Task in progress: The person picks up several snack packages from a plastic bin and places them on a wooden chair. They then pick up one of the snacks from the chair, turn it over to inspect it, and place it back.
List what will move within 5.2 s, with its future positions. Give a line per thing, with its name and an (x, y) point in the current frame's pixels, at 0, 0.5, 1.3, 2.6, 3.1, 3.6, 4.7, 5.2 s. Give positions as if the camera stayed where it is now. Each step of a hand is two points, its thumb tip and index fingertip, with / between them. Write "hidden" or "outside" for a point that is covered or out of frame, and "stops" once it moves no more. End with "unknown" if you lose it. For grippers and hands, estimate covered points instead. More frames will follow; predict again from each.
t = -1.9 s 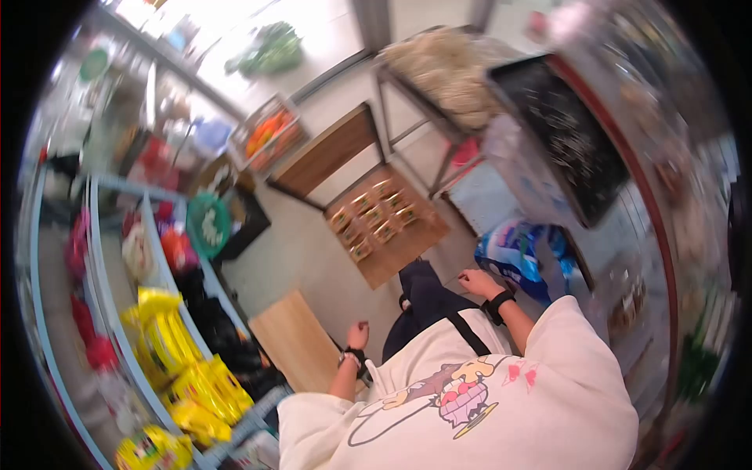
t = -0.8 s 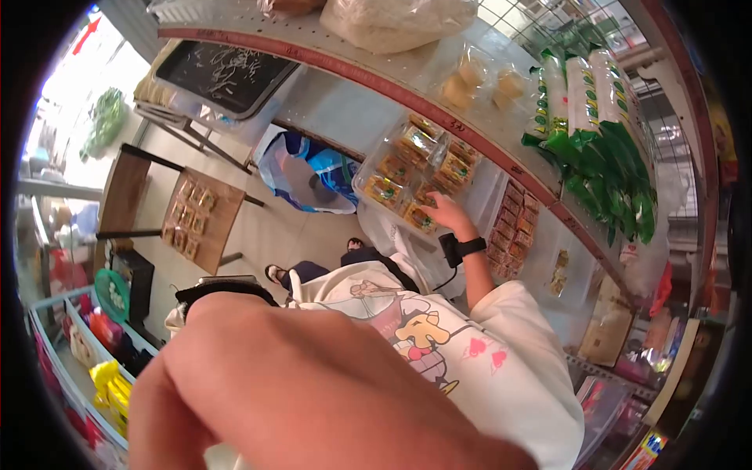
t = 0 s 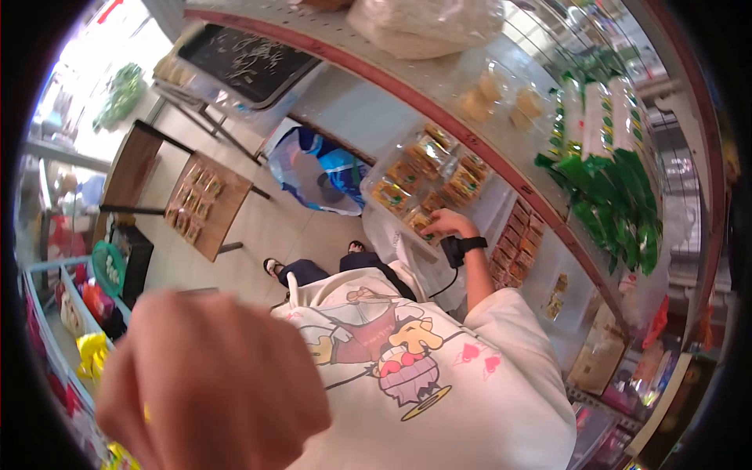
clear-wrapped yellow snack package: (423, 223) (434, 209) (145, 269) (185, 234) (180, 224) stops
right hand: (423, 233)/(430, 225) (439, 209)/(447, 204) (151, 262)/(158, 256) (185, 220)/(188, 225) (178, 210)/(179, 211) (202, 209)/(204, 210) (365, 211)/(368, 205) (406, 200)/(414, 206)

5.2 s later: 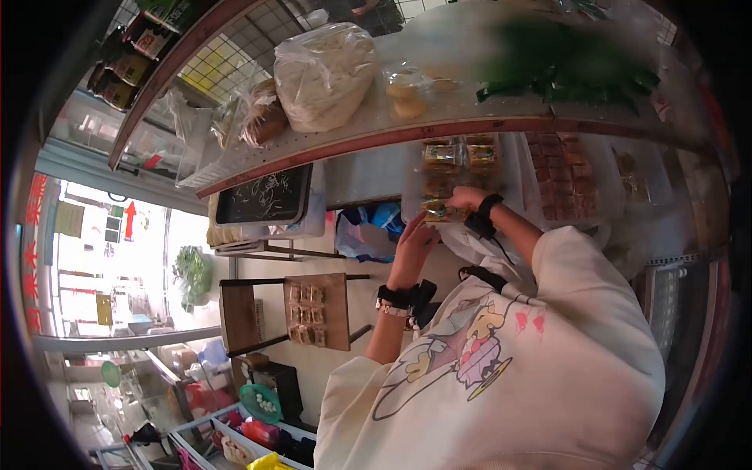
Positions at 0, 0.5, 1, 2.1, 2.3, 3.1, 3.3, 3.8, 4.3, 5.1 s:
clear-wrapped yellow snack package: (438, 209) (438, 208) (408, 191) (348, 355) (347, 344) (318, 337) stops
left hand: (423, 230)/(426, 215) (420, 239)/(424, 227) (367, 284)/(375, 271) (339, 360)/(346, 358) (338, 352)/(344, 353) (328, 348)/(331, 352) (341, 348)/(342, 349) (337, 353)/(337, 348) (360, 350)/(363, 347) (376, 312)/(378, 310)
right hand: (445, 205)/(457, 204) (441, 201)/(444, 203) (432, 181)/(425, 177) (345, 347)/(346, 341) (346, 338)/(345, 332) (316, 324)/(316, 322) (325, 321)/(328, 319) (318, 321)/(319, 320) (353, 246)/(353, 245) (373, 230)/(372, 227)

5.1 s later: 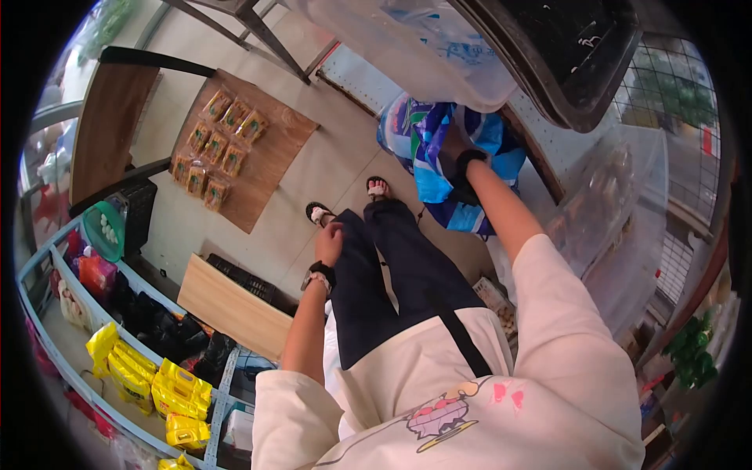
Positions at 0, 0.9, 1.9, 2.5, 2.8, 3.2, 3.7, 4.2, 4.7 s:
left hand: (338, 229)/(341, 225) (351, 226)/(354, 223) (343, 219)/(345, 217) (336, 224)/(339, 221) (341, 223)/(344, 221) (343, 219)/(345, 216) (340, 229)/(343, 227) (342, 219)/(345, 216) (321, 235)/(326, 232)

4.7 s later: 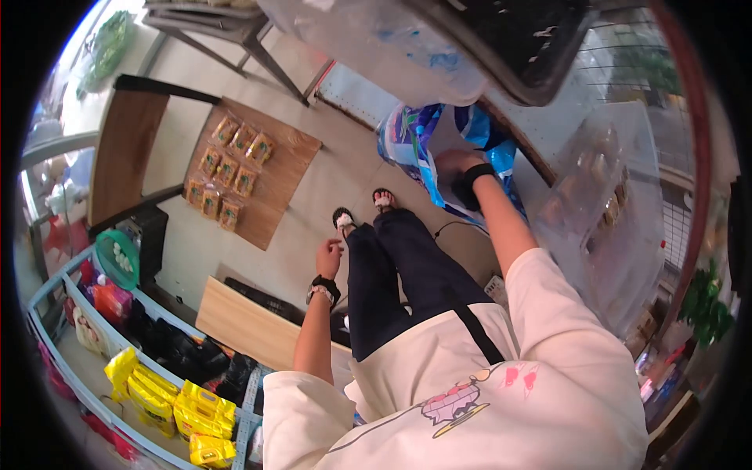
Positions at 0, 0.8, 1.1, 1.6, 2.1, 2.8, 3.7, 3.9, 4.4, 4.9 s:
clear-wrapped yellow snack package: hidden hidden (592, 267) (590, 244) (628, 294) (447, 380) (259, 251) (239, 211) (206, 165) (209, 165)
left hand: (335, 244)/(340, 241) (536, 294)/(541, 285) (618, 320)/(621, 311) (632, 297)/(634, 293) (627, 310)/(629, 294) (424, 388)/(419, 365) (246, 269)/(246, 268) (229, 229)/(227, 233) (200, 184)/(196, 185) (224, 216)/(219, 211)
right hand: (438, 168)/(441, 165) (622, 315)/(614, 302) (598, 275)/(595, 264) (584, 254)/(579, 251) (630, 302)/(636, 289) (467, 396)/(480, 347) (268, 240)/(273, 231) (244, 194)/(248, 187) (207, 148)/(210, 146) (236, 165)/(237, 163)

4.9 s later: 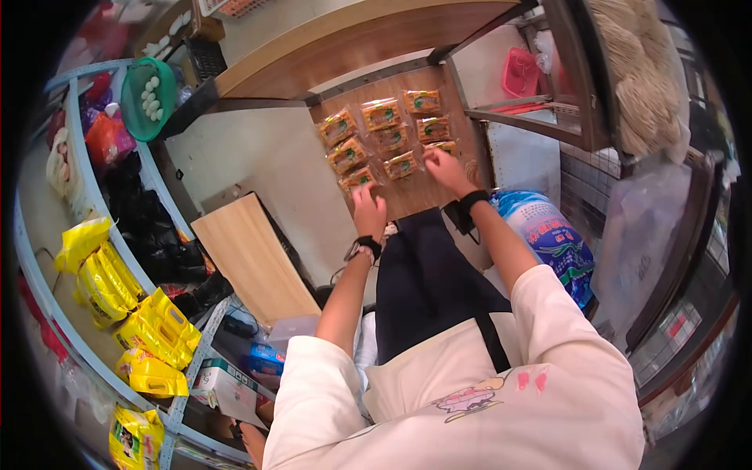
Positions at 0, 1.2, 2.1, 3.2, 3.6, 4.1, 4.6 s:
clear-wrapped yellow snack package: hidden (576, 409) (563, 363) (497, 389) (448, 364) (440, 298) (462, 212)
left hand: (378, 196)/(372, 184) (425, 323)/(428, 315) (558, 422)/(560, 419) (497, 416)/(498, 398) outside unknown
right hand: (429, 160)/(426, 155) (536, 402)/(539, 397) (554, 377)/(563, 366) (516, 411)/(514, 385) (468, 387)/(463, 377) (457, 317)/(454, 306) (474, 214)/(475, 211)

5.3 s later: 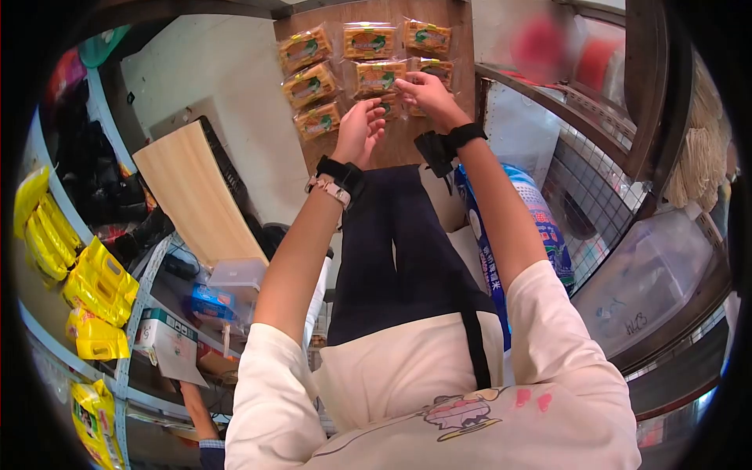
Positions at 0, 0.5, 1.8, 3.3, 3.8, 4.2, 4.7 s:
left hand: (368, 102)/(379, 100) (349, 149)/(353, 158) (375, 248)/(399, 249) (382, 247)/(409, 250) (371, 226)/(398, 199) (391, 195)/(374, 158) (372, 175)/(355, 161)
right hand: (392, 82)/(394, 85) (402, 77)/(421, 81) (420, 228)/(397, 239) (419, 230)/(387, 243) (395, 191)/(373, 179) (425, 171)/(404, 143) (432, 183)/(415, 148)

